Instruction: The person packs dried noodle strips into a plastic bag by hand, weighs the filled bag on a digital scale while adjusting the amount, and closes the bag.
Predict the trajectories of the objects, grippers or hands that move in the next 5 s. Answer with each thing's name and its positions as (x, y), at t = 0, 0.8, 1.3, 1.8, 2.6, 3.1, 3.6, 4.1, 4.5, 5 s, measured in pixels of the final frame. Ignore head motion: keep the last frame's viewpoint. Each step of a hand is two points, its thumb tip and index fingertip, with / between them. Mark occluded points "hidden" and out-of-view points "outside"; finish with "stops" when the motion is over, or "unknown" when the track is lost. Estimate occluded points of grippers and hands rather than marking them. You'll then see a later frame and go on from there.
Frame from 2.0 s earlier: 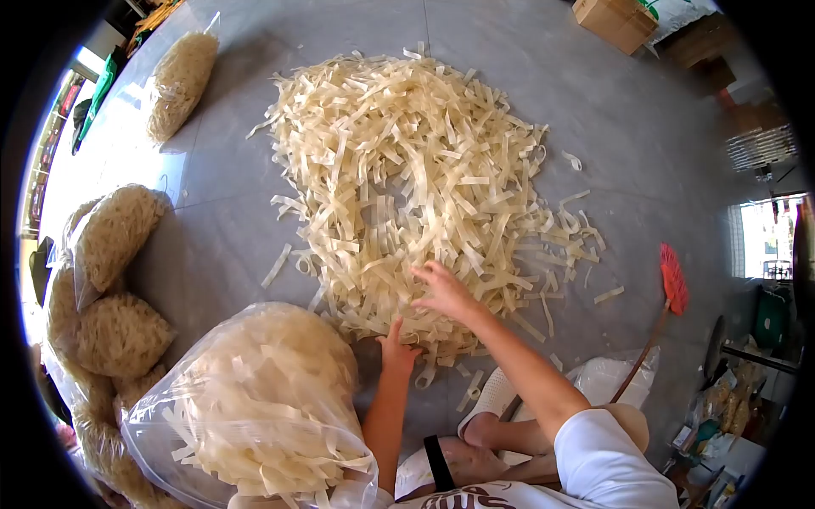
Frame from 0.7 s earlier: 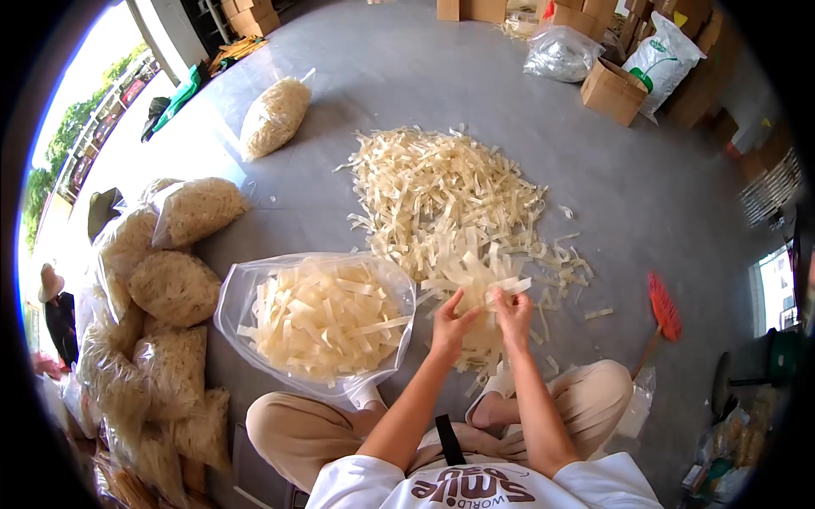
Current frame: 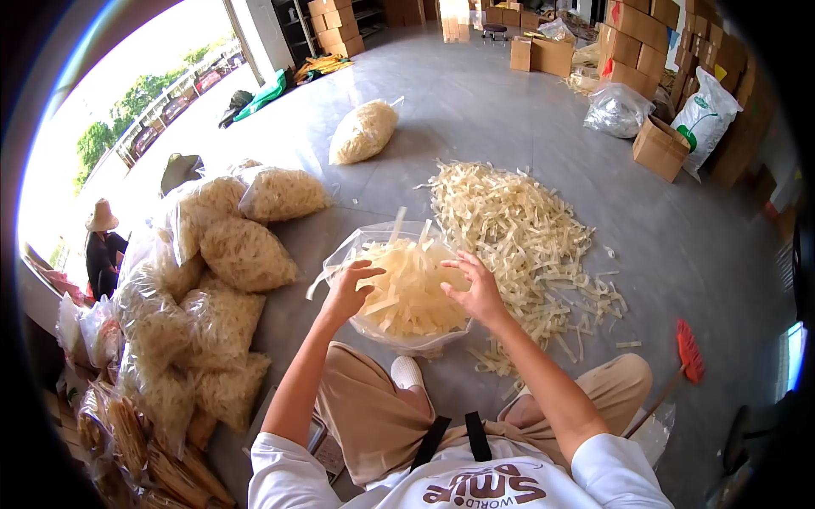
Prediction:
clear plastic zip bag of noodle strips: (400, 293) (407, 287) (405, 286) (408, 288) (391, 306) (399, 299) (398, 297) (402, 297) (397, 286) (237, 316)
left hand: (372, 286)/(383, 266) (346, 288)/(328, 256) (360, 311)/(340, 288) (367, 289)/(367, 271) (430, 307)/(431, 274) (385, 276)/(380, 254) (390, 283)/(397, 278) (339, 271)/(324, 252) (311, 238)/(315, 250) (122, 327)/(131, 335)
right hand: (447, 286)/(448, 264) (479, 289)/(482, 267) (478, 288)/(477, 270) (477, 268)/(480, 266) (467, 273)/(471, 290) (475, 268)/(477, 285) (473, 277)/(477, 281) (450, 338)/(456, 345) (461, 295)/(456, 303) (258, 223)/(257, 239)

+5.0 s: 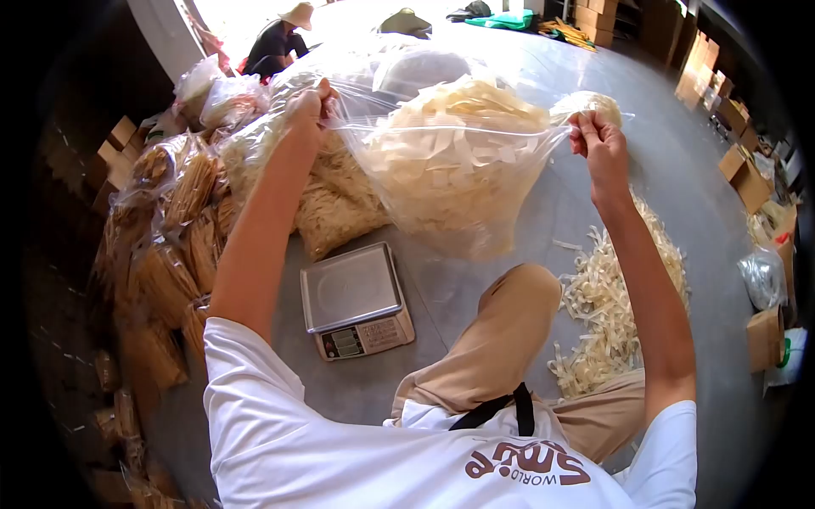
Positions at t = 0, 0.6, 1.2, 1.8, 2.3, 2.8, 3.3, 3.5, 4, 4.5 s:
clear plastic zip bag of noodle strips: (452, 159) (320, 252) stops
left hand: (326, 79)/(333, 91) (220, 253)/(230, 262) (219, 250)/(227, 259) (201, 271)/(191, 266) (239, 254)/(207, 230) (301, 248)/(292, 220) (320, 254)/(317, 209) (340, 289)/(346, 212) (328, 245)/(336, 201) (319, 250)/(319, 219)
right hand: (580, 114)/(569, 123) (395, 215)/(390, 225) (393, 197)/(389, 207) (449, 184)/(444, 184) (473, 187)/(466, 187) (541, 199)/(530, 197) (565, 231)/(556, 229) (573, 236)/(564, 234) (579, 258)/(571, 255) (583, 268)/(576, 265)

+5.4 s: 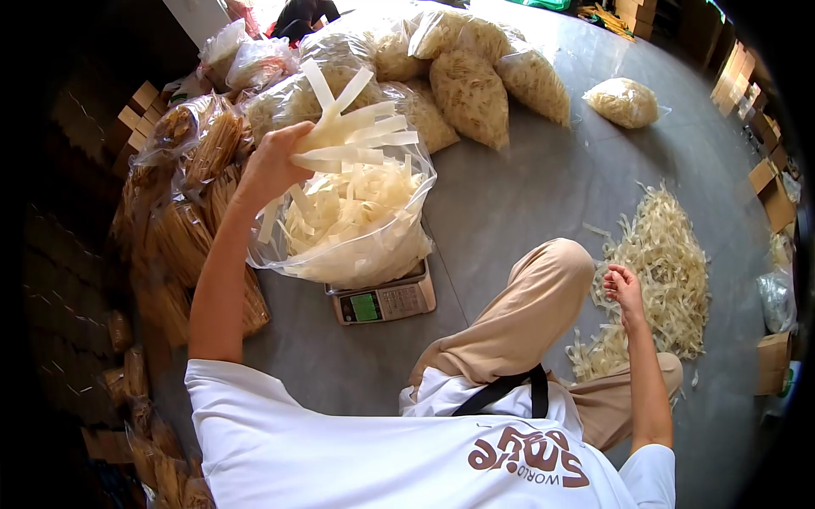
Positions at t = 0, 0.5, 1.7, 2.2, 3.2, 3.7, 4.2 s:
handful of long noodle strips: (341, 130) (336, 114) (710, 267) hidden hidden hidden hidden
a few dried noodle strips: hidden hidden hidden hidden (353, 212) (325, 172) (348, 144)
left hand: (313, 167)/(317, 133) (309, 156)/(312, 114) (680, 261)/(698, 241) (684, 287)/(697, 275) (334, 237)/(336, 213) (306, 179)/(303, 172) (322, 140)/(307, 140)
right hand: (614, 272)/(608, 267) (612, 300)/(608, 296) (615, 330)/(611, 325) (623, 356)/(628, 351) (608, 326)/(608, 317) stops

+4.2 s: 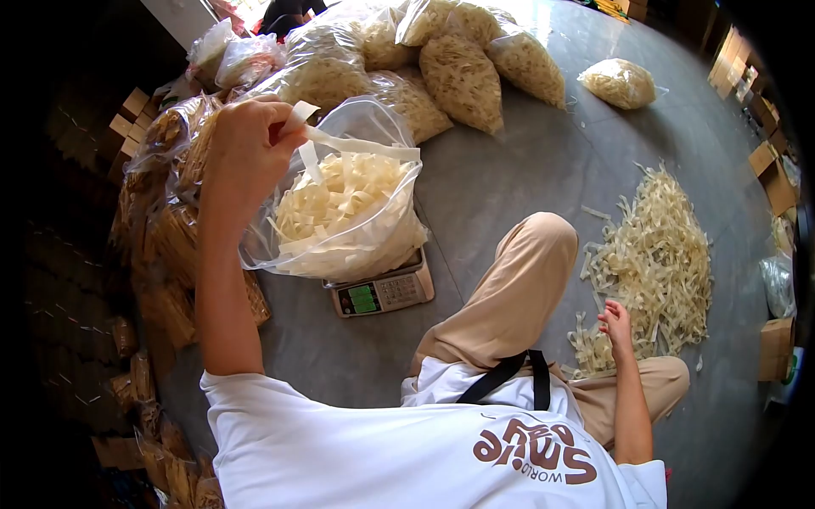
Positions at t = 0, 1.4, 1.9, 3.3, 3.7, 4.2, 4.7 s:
small handful of noodle strips: hidden hidden (348, 164) (320, 130) (316, 123) (313, 118) (308, 115)
left hand: (298, 136)/(282, 137) (367, 190)/(346, 157) (348, 183)/(341, 171) (323, 149)/(315, 139) (318, 135)/(313, 130) (313, 129)/(305, 126) (313, 128)/(312, 131)

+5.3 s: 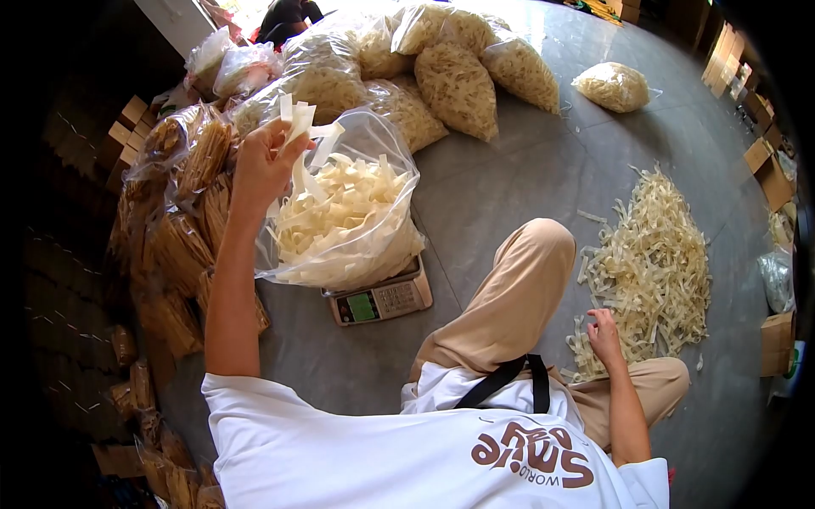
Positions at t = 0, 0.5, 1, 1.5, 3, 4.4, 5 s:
clear plastic zip bag of noodle strips: (341, 209) (341, 209) (341, 209) (341, 209) (341, 209) (474, 159) (551, 199)
left hand: (306, 137)/(307, 132) (308, 129)/(308, 117) (312, 148)/(305, 139) (308, 138)/(298, 149) (662, 344)/(689, 289) (368, 58)/(382, 73) (482, 160)/(483, 168)
right hand: (592, 327)/(590, 314) (590, 327)/(588, 313) (588, 328)/(586, 315) (588, 329)/(585, 316) (583, 345)/(585, 332) (591, 135)/(583, 136) (639, 201)/(632, 202)

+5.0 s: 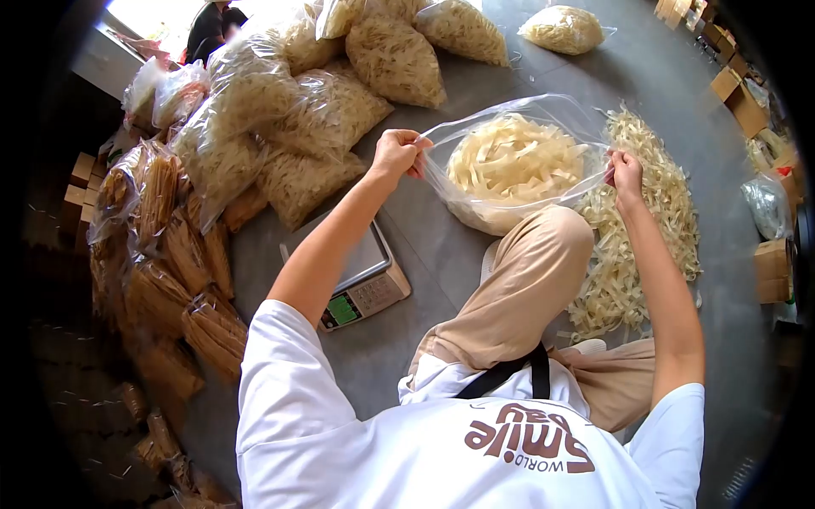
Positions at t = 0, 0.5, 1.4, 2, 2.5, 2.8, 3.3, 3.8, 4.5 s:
clear plastic zip bag of noodle strips: (512, 165) (548, 164) (629, 206) (636, 224) (636, 223) (630, 219) (631, 215) (629, 213) (623, 212)
left hand: (426, 137)/(429, 145) (478, 126)/(481, 132) (567, 198)/(560, 200) (551, 275)/(550, 276) (554, 279)/(556, 270) (547, 279)/(546, 273) (540, 279)/(541, 277) (535, 278)/(538, 277) (524, 291)/(519, 290)
right hand: (613, 150)/(605, 152) (606, 173)/(601, 180) (633, 249)/(625, 256) (570, 309)/(576, 290) (590, 288)/(583, 280) (581, 281)/(574, 272) (566, 282)/(568, 257) (563, 279)/(560, 271) (553, 275)/(550, 270)

